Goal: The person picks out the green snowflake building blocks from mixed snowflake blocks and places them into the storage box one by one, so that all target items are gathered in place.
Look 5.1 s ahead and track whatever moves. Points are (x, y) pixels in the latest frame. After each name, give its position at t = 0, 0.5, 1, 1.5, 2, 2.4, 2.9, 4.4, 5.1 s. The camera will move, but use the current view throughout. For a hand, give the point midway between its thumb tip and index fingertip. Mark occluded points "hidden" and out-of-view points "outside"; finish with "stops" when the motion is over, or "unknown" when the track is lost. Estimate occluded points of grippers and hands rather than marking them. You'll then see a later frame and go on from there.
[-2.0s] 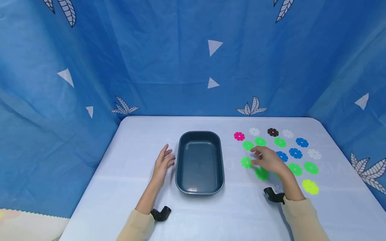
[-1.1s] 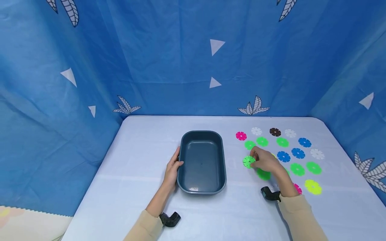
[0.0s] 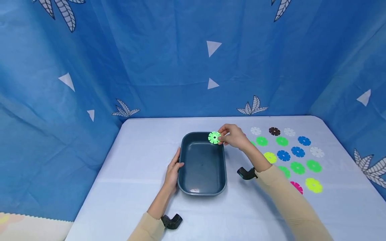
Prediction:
green snowflake block: (214, 138) (198, 145) (195, 148) stops
green snowflake block: (264, 173) (264, 173) (264, 173) (264, 173) (264, 173) (264, 173) (264, 173) (264, 171) (229, 147)
right hand: (218, 137) (201, 144) (197, 147) (197, 147) (198, 144) (220, 137) (261, 158) (268, 170) (235, 147)

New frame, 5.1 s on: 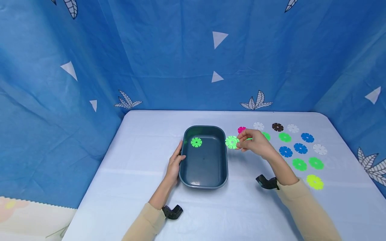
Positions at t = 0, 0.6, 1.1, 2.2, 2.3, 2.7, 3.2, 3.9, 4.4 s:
green snowflake block: (232, 142) (200, 148) (197, 152) stops
right hand: (238, 143) (204, 148) (200, 152) (199, 152) (198, 151) (206, 143) (242, 134) (256, 138) (255, 141)

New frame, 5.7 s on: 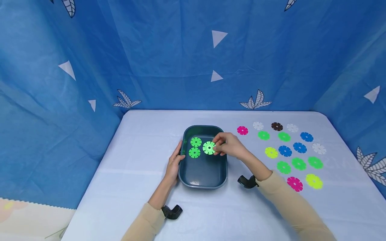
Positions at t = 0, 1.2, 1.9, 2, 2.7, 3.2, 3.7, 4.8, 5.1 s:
green snowflake block: (209, 148) (195, 164) stops
green snowflake block: (264, 135) (264, 135) (264, 135) (264, 135) (264, 135) (264, 135) (263, 135) (237, 137) (220, 146)
right hand: (213, 147) (197, 164) (198, 157) (201, 153) (257, 129) (267, 133) (267, 136) (243, 137) (224, 145)

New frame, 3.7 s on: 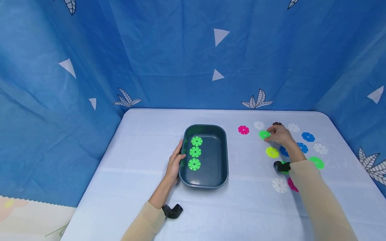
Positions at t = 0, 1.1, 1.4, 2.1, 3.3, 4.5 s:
green snowflake block: (265, 135) (238, 137) (221, 145) (195, 171) (193, 178) (193, 178)
right hand: (268, 136) (244, 137) (225, 144) (199, 170) (198, 166) (291, 131)

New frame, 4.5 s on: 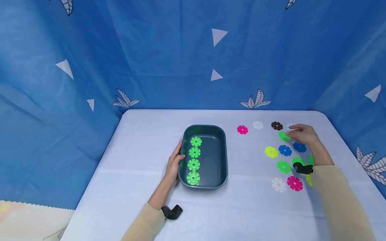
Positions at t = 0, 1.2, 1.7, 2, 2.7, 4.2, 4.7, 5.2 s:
green snowflake block: (284, 136) (284, 136) (257, 138) (236, 142) (208, 169) (209, 179) stops
right hand: (290, 131) (291, 135) (262, 136) (241, 139) (209, 166) (221, 152) (273, 150) (291, 165)

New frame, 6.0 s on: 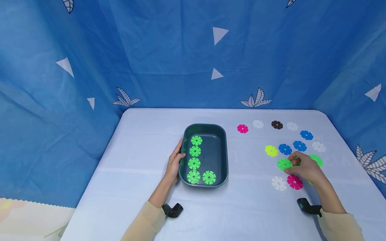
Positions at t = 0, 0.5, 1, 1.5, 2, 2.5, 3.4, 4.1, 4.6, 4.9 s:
green snowflake block: (285, 165) (280, 154) (242, 140) (212, 152) (209, 160) (209, 163) stops
right hand: (290, 166) (286, 152) (246, 138) (212, 148) (209, 157) (209, 160) (208, 159) (245, 148) (297, 153) (306, 159)

